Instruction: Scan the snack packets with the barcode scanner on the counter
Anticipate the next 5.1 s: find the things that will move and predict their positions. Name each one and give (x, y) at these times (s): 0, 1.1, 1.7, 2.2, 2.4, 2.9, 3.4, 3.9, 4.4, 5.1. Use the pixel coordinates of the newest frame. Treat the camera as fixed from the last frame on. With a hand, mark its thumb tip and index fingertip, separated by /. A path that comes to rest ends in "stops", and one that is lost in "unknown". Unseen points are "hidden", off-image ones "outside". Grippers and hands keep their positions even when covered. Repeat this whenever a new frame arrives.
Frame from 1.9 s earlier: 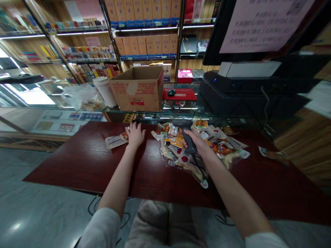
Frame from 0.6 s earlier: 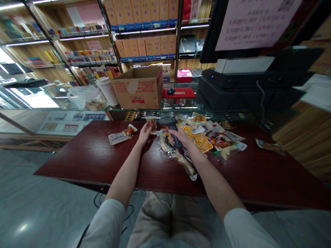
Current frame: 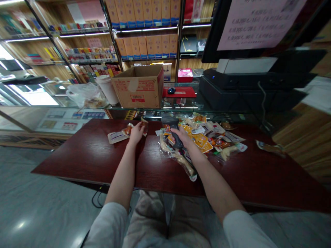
black handheld barcode scanner: (175, 134) (177, 134) (174, 135) (175, 135) (178, 135) (183, 132) (183, 130) (182, 133) (176, 134) (182, 135)
small clear packet of brown meat: (144, 127) (125, 129) (125, 129) (125, 129) hidden hidden hidden hidden hidden hidden
clear chicken foot packet: (164, 144) hidden (153, 136) (150, 136) (137, 132) (131, 124) (124, 136) stops
orange snack packet: hidden (166, 129) (166, 129) (166, 129) (166, 129) (166, 129) (164, 126) (158, 123) (153, 125) (127, 126)
right hand: (170, 129)/(170, 130) (171, 128)/(172, 129) (168, 132)/(169, 132) (169, 131)/(168, 131) (173, 127)/(173, 128) (179, 123)/(177, 125) (179, 124)/(177, 126) (176, 127)/(176, 128) (170, 134)/(171, 134) (176, 128)/(178, 128)

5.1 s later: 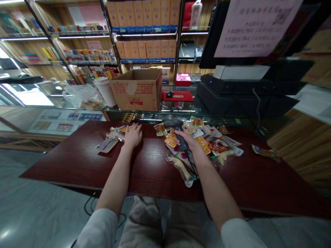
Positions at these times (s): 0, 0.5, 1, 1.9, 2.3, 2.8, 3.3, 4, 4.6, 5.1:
black handheld barcode scanner: (180, 138) (182, 138) (183, 137) (176, 138) (176, 138) (182, 138) (190, 135) (188, 136) (186, 138) (170, 138)
orange snack packet: (124, 129) (116, 125) stops
clear packet of reddish meat with green trim: (161, 129) (161, 129) (164, 127) (149, 126) (153, 127) (120, 133) (107, 133) stops
small dark brown snack packet: hidden hidden hidden hidden hidden (168, 126) (168, 126) (163, 128) (154, 128) (150, 128)
left hand: (139, 132)/(142, 127) (144, 128)/(141, 125) (164, 132)/(158, 127) (145, 124)/(151, 122) (149, 126)/(154, 125) (133, 129)/(133, 127) (159, 126)/(155, 123) (162, 129)/(161, 123) (154, 126)/(154, 124) (148, 126)/(150, 124)
right hand: (174, 131)/(175, 132) (176, 130)/(176, 131) (177, 129)/(177, 130) (169, 133)/(167, 133) (169, 132)/(170, 131) (177, 128)/(177, 128) (185, 126)/(185, 127) (183, 127)/(183, 128) (179, 128)/(179, 130) (163, 137)/(164, 139)

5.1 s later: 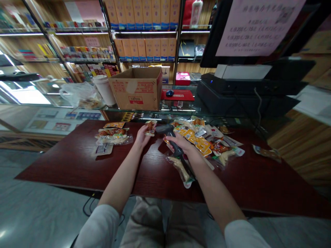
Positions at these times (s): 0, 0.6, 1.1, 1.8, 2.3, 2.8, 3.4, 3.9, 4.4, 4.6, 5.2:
black handheld barcode scanner: (171, 138) (176, 137) (198, 135) (195, 136) (177, 134) (186, 135) (187, 134) (175, 135) (183, 135) (202, 138) (206, 141)
small dark brown snack packet: (151, 127) (138, 124) (122, 130) (123, 131) (123, 131) hidden hidden hidden hidden hidden hidden
orange snack packet: (173, 138) (173, 138) (173, 138) (166, 129) (160, 125) (128, 129) (132, 128) stops
small clear snack packet: hidden hidden (181, 123) (181, 123) (181, 123) (181, 123) (160, 119) (156, 123) (144, 126) (126, 126) hidden
left hand: (149, 125)/(150, 124) (141, 129)/(144, 126) (138, 130)/(134, 128) (164, 134)/(159, 132) (161, 132)/(156, 128) (129, 133)/(123, 126) (159, 124)/(153, 123) (157, 128)/(150, 128) (142, 131)/(142, 129) (129, 132)/(130, 130) (178, 137)/(172, 133)
right hand: (164, 137)/(165, 139) (170, 134)/(170, 134) (192, 125)/(192, 126) (189, 125)/(189, 127) (173, 127)/(172, 132) (181, 125)/(180, 128) (181, 125)/(181, 129) (170, 131)/(171, 133) (176, 129)/(176, 131) (194, 128)/(193, 130) (202, 129)/(198, 132)

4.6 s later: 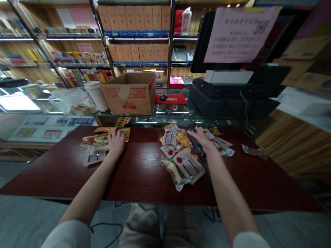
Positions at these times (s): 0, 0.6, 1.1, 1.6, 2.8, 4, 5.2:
black handheld barcode scanner: (194, 141) (198, 143) (183, 141) (176, 141) (186, 139) (177, 141) (176, 141)
grey packet with red dot: (170, 137) (171, 136) (156, 133) (143, 135) (131, 140) stops
clear chicken foot packet: hidden hidden hidden hidden (160, 129) (150, 136) (153, 133)
left hand: (123, 137)/(123, 135) (172, 140)/(166, 137) (155, 140)/(152, 129) (143, 139)/(140, 131) (159, 130)/(159, 131) (147, 131)/(153, 129) (154, 134)/(155, 129)
right hand: (186, 131)/(185, 133) (194, 132)/(190, 135) (178, 138)/(177, 138) (171, 135)/(172, 138) (181, 130)/(179, 132) (172, 135)/(172, 137) (171, 135)/(171, 137)

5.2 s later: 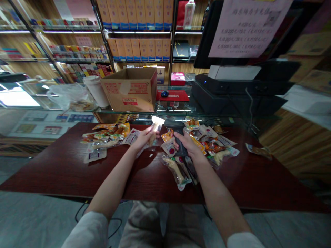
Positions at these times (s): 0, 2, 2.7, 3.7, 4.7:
black handheld barcode scanner: (178, 138) (196, 141) (169, 142) (179, 140) (172, 142)
clear chicken foot packet: (155, 131) (125, 136) (125, 136) hidden hidden
grey packet with red dot: hidden hidden (145, 141) (117, 149) (117, 149)
grey packet with red dot: (169, 148) (169, 148) (169, 148) (169, 148) (149, 130)
right hand: (174, 132)/(174, 135) (190, 128)/(189, 132) (164, 140)/(164, 143) (174, 129)/(174, 134) (166, 138)/(166, 138)

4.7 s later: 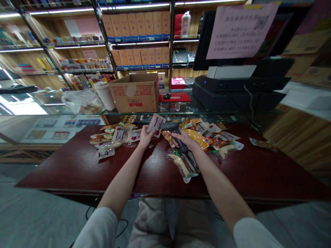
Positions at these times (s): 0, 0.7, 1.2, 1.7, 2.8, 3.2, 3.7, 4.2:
black handheld barcode scanner: (177, 137) (180, 139) (185, 137) (186, 138) (185, 137) (185, 137) (182, 138) (180, 138)
grey packet with red dot: (156, 125) (145, 127) (140, 135) (142, 134) stops
chicken foot packet with green trim: (182, 167) (182, 167) (182, 167) (179, 163) (168, 148) (154, 133) (154, 132) (152, 134)
left hand: (155, 130)/(150, 128) (142, 130)/(140, 125) (141, 132)/(137, 129) (170, 151)/(168, 141) (166, 143)/(161, 143) (152, 123)/(148, 123) (154, 126)/(150, 124) (147, 121)/(156, 126)
right hand: (171, 134)/(171, 135) (173, 131)/(173, 134) (179, 129)/(180, 130) (180, 128)/(181, 130) (178, 129)/(178, 131) (178, 129)/(178, 131) (174, 131)/(176, 132) (173, 131)/(174, 132)

